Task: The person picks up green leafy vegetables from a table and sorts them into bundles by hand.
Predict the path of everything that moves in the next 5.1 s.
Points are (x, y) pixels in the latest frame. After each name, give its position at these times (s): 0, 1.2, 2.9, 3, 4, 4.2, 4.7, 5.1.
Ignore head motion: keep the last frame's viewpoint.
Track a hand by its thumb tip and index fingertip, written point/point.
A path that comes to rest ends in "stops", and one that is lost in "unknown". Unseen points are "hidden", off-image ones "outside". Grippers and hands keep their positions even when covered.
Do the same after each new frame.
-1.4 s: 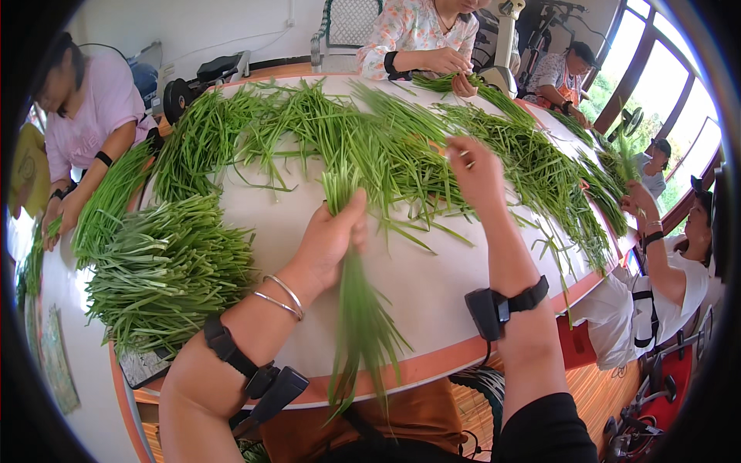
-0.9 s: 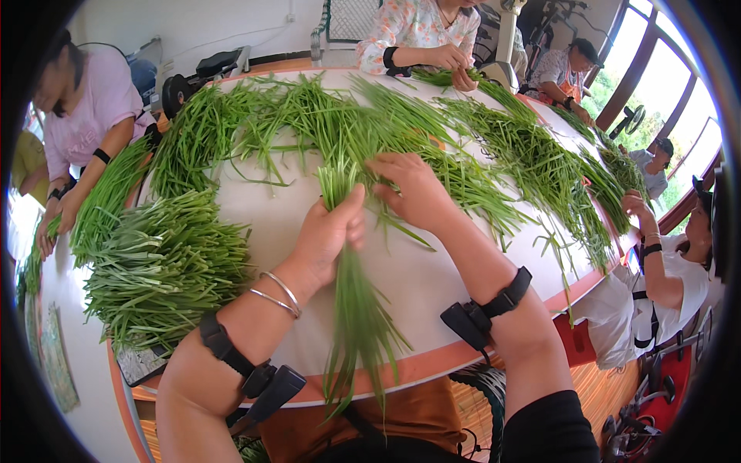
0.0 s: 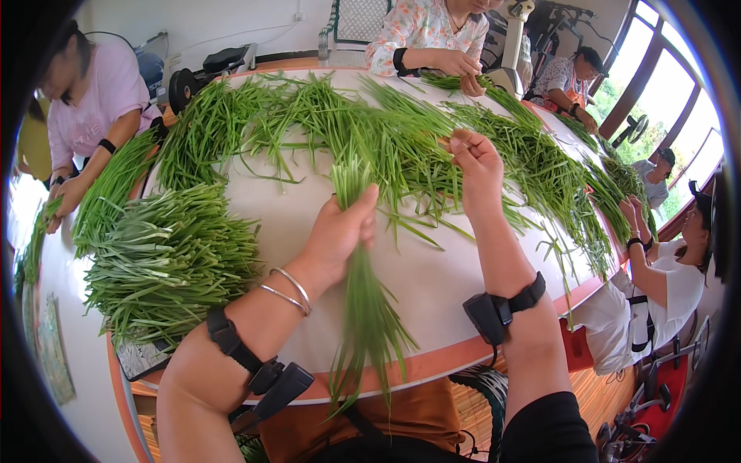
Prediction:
bundle of green chives: (361, 271) (355, 295) (358, 271) (360, 270) (364, 274) (362, 275) (372, 280) (368, 279)
left hand: (375, 186)/(363, 211) (411, 220)/(415, 237) (361, 186)/(366, 204) (354, 185)/(362, 205) (374, 190)/(368, 199) (373, 192)/(368, 197) (386, 195)/(396, 202) (385, 195)/(384, 211)
right hand: (455, 140)/(455, 133) (423, 203)/(421, 210) (473, 156)/(476, 136) (462, 156)/(463, 135) (442, 144)/(438, 143) (468, 133)/(463, 130) (408, 196)/(407, 201) (408, 174)/(400, 162)

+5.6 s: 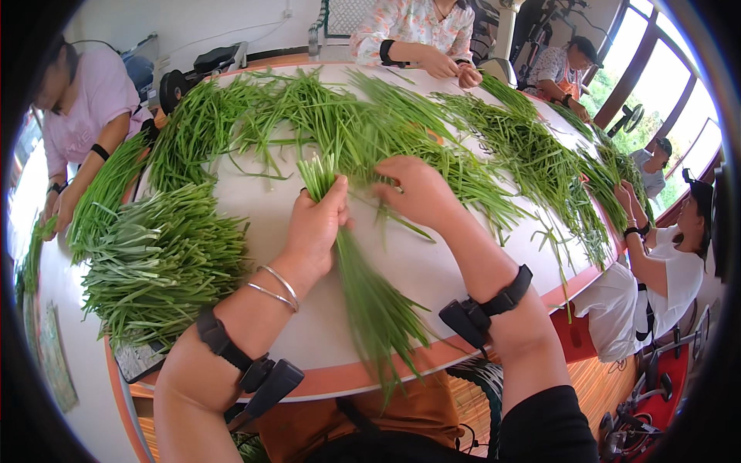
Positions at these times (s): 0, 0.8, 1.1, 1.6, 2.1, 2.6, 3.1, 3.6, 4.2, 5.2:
left hand: (347, 179)/(342, 191) (382, 193)/(385, 210) (375, 188)/(377, 199) (335, 165)/(347, 181) (341, 172)/(345, 190) (339, 170)/(344, 187) (340, 171)/(346, 187) (344, 172)/(344, 190) (388, 202)/(380, 217) (352, 177)/(350, 195)
right hand: (383, 186)/(379, 168) (405, 191)/(396, 187) (392, 191)/(392, 194) (406, 185)/(401, 194) (392, 182)/(379, 165) (394, 177)/(395, 177) (393, 181)/(393, 182) (399, 164)/(394, 158) (396, 197)/(393, 187) (378, 195)/(372, 184)

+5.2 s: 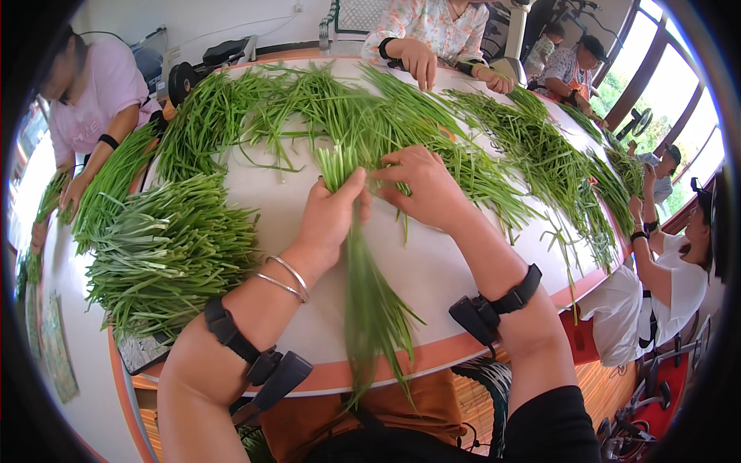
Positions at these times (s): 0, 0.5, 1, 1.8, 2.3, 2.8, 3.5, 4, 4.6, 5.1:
bundle of green chives: (360, 262) (360, 262) (361, 261) (361, 261) (360, 261) (360, 261) (357, 269) (357, 285) (351, 298) (356, 291)
left hand: (365, 171)/(362, 189) (367, 171)/(365, 188) (366, 172)/(365, 192) (366, 170)/(363, 191) (368, 171)/(363, 190) (368, 173)/(365, 193) (403, 200)/(393, 217) (412, 231)/(413, 234) (424, 259)/(422, 255) (421, 238)/(418, 243)
right hand: (390, 190)/(384, 179) (393, 196)/(391, 181) (445, 139)/(441, 127) (528, 121)/(531, 108) (393, 193)/(394, 186) (449, 137)/(448, 133) (407, 192)/(401, 181) (420, 159)/(415, 156) (408, 184)/(397, 175) (472, 124)/(468, 117)

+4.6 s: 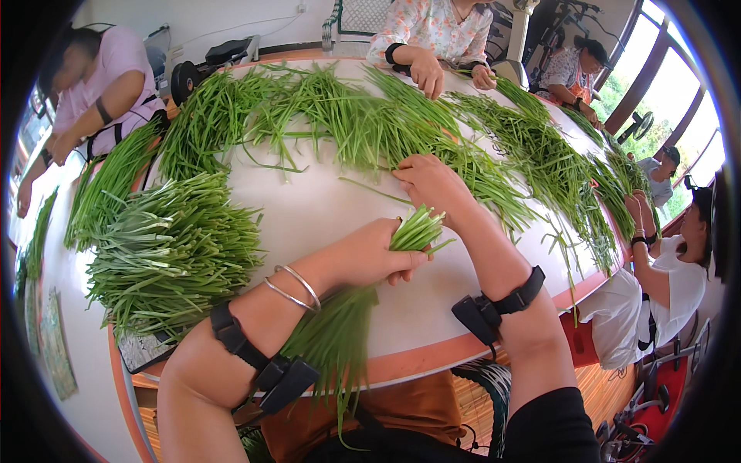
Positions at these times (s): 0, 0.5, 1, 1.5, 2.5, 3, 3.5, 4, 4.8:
bundle of green chives: (353, 299) (358, 292) (366, 282) (369, 274) (377, 274) (369, 274) (365, 273) stops
left hand: (426, 260)/(424, 257) (424, 239)/(420, 245) (411, 205)/(414, 225) (401, 195)/(396, 212) (399, 198)/(394, 213) (392, 199)/(388, 212) (397, 198)/(392, 202) (386, 174)/(401, 198) (400, 197)/(390, 205)
right hand: (410, 186)/(399, 177) (474, 127)/(470, 120) (447, 174)/(439, 179) (416, 159)/(411, 153) (450, 151)/(451, 139) (456, 144)/(455, 144) (458, 138)/(450, 138) (426, 207)/(417, 204) (412, 208)/(408, 202)

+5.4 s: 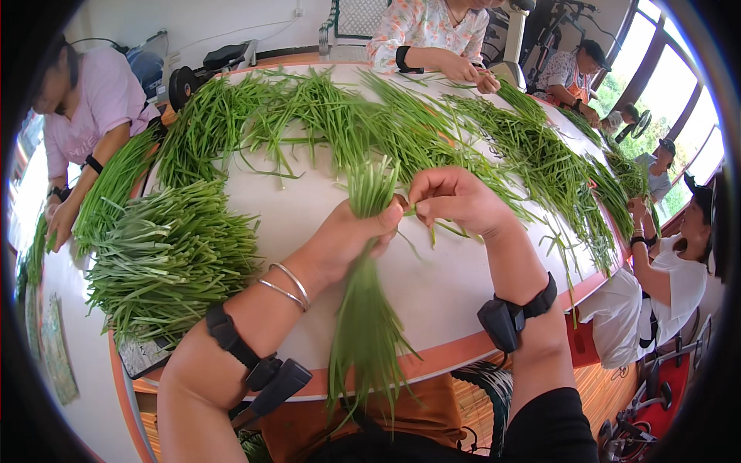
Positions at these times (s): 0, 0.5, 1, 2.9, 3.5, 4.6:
left hand: (401, 203)/(399, 212) (397, 207)/(398, 199) (403, 208)/(406, 225) (390, 188)/(393, 215) (395, 197)/(390, 224) (393, 196)/(387, 218)
right hand: (420, 212)/(413, 211) (475, 134)/(463, 124) (415, 221)/(404, 200) (411, 199)/(405, 191) (409, 201)/(406, 195) (456, 141)/(464, 132)

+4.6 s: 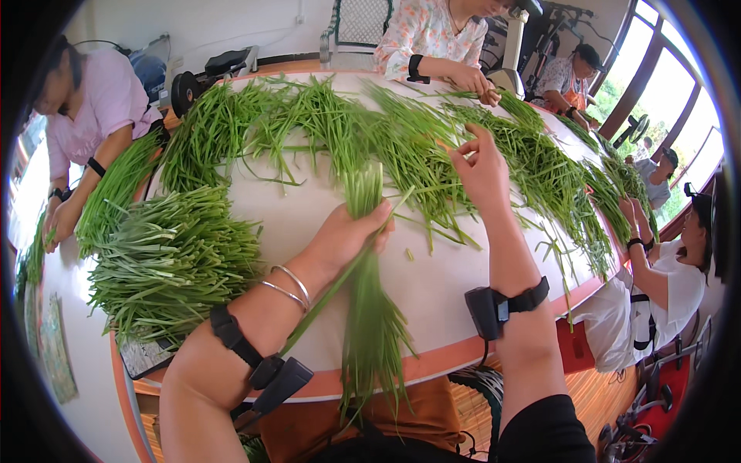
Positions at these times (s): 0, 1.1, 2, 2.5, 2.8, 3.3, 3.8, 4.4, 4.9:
single chive stalk: hidden hidden hidden hidden hidden hidden hidden (424, 128) (471, 258)
left hand: (391, 204)/(385, 225) (399, 216)/(394, 226) (378, 207)/(377, 201) (373, 199)/(369, 199) unknown
right hand: (452, 150)/(460, 142) (413, 187)/(402, 195) (425, 168)/(424, 161) (427, 171)/(426, 168) (424, 168)/(424, 163) (421, 179)/(428, 178) (442, 156)/(447, 157) (459, 156)/(463, 146) (458, 166)/(445, 148)

